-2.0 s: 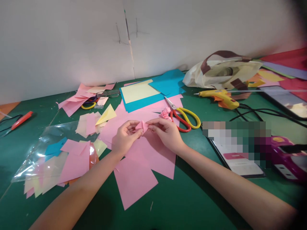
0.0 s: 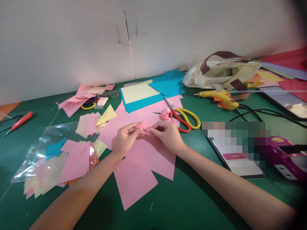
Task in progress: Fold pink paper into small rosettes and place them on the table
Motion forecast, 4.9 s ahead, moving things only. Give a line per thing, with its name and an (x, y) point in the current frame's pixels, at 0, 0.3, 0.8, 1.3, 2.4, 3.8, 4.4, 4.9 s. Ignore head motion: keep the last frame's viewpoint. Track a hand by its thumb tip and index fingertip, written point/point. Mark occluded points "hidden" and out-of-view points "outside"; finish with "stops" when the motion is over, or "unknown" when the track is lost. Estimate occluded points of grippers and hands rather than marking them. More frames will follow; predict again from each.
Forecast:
small folded pink paper: (143, 128) (144, 128) (142, 127) (142, 130) (140, 129) (144, 135) (143, 132) (141, 131)
left hand: (143, 128)/(143, 122) (142, 128)/(142, 122) (143, 129)/(141, 125) (144, 131)/(143, 130) (138, 126)/(134, 116) (142, 132)/(145, 134) (142, 130)/(138, 120) (145, 130)/(141, 120)
right hand: (146, 128)/(149, 133) (145, 129)/(148, 133) (144, 132)/(146, 134) (148, 129)/(146, 126) (147, 133)/(140, 126) (144, 135)/(146, 139) (145, 131)/(145, 136) (144, 131)/(145, 133)

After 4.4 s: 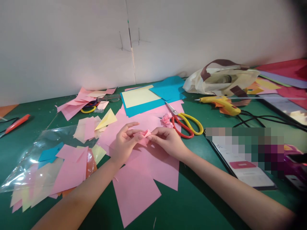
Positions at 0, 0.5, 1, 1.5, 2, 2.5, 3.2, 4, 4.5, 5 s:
small folded pink paper: (145, 137) (144, 136) (145, 138) (148, 135) (149, 136) (149, 138) (149, 138) (151, 140) (150, 138) (147, 140)
left hand: (145, 135)/(139, 125) (147, 135)/(143, 124) (149, 138)/(145, 125) (142, 137)/(144, 127) (146, 137)/(149, 129) (152, 146)/(150, 127) (141, 133)/(150, 127) (151, 144)/(154, 129) (147, 139)/(151, 128) (151, 144)/(150, 128)
right hand: (147, 136)/(148, 141) (147, 136)/(148, 139) (148, 135)/(154, 140) (150, 131)/(153, 134) (151, 131)/(150, 128) (151, 131)/(153, 131) (149, 135)/(150, 131) (151, 131)/(154, 132) (150, 134)/(152, 131) (149, 138)/(146, 140)

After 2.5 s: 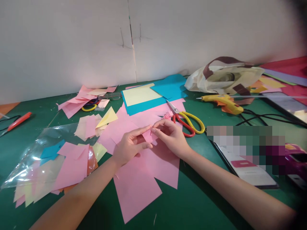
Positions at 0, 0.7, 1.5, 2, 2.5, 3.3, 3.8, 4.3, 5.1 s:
left hand: (152, 144)/(151, 125) (141, 131)/(151, 125) (151, 142)/(155, 127) (148, 137)/(151, 126) (152, 142)/(151, 127) (148, 136)/(153, 132) (149, 137)/(151, 135) (150, 136)/(145, 119) (151, 138)/(147, 122)
right hand: (152, 129)/(154, 129) (150, 133)/(151, 129) (152, 129)/(155, 130) (151, 133)/(153, 129) (150, 136)/(147, 138) (156, 135)/(151, 137) (156, 134)/(150, 136) (149, 134)/(149, 134) (151, 134)/(150, 138)

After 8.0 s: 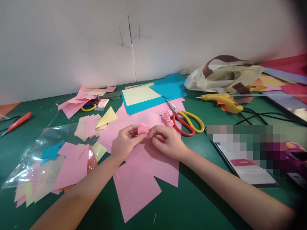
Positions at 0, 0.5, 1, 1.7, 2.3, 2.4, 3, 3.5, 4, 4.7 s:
left hand: (146, 134)/(145, 128) (147, 135)/(146, 128) (146, 133)/(147, 139) (144, 133)/(146, 133) (146, 132)/(146, 133) (146, 133)/(147, 132) (145, 132)/(149, 131) (145, 131)/(147, 131) (142, 129)/(134, 131) (142, 130)/(144, 130)
right hand: (156, 139)/(151, 140) (148, 134)/(152, 132) (150, 136)/(149, 122) (153, 132)/(148, 129) (153, 131)/(146, 132) (152, 132)/(146, 132) (149, 132)/(151, 133) (149, 132)/(148, 130) (150, 136)/(145, 136) (148, 135)/(144, 135)

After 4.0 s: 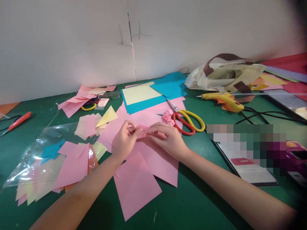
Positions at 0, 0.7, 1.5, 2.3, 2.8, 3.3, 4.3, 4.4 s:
left hand: (142, 128)/(134, 130) (142, 129)/(145, 129) (144, 130)/(147, 128) (147, 133)/(148, 133) (144, 133)/(148, 129) (145, 130)/(149, 128) (143, 127)/(138, 118) (145, 130)/(138, 117)
right hand: (151, 135)/(145, 135) (148, 135)/(145, 135) (151, 131)/(148, 133) (152, 131)/(148, 130) (149, 132)/(145, 126) (151, 132)/(147, 126) (153, 132)/(148, 136) (154, 132)/(149, 136)

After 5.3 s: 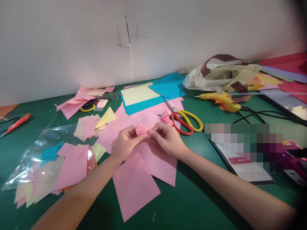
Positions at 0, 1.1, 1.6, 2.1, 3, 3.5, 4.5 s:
left hand: (147, 134)/(145, 130) (145, 133)/(145, 123) (147, 134)/(148, 125) (145, 133)/(147, 128) (141, 130)/(142, 125) (142, 131)/(144, 126) (147, 135)/(142, 121)
right hand: (148, 131)/(152, 138) (150, 132)/(143, 133) (149, 130)/(147, 132) (150, 130)/(149, 128) (149, 141)/(141, 137) (148, 139)/(142, 141) (150, 134)/(147, 130)

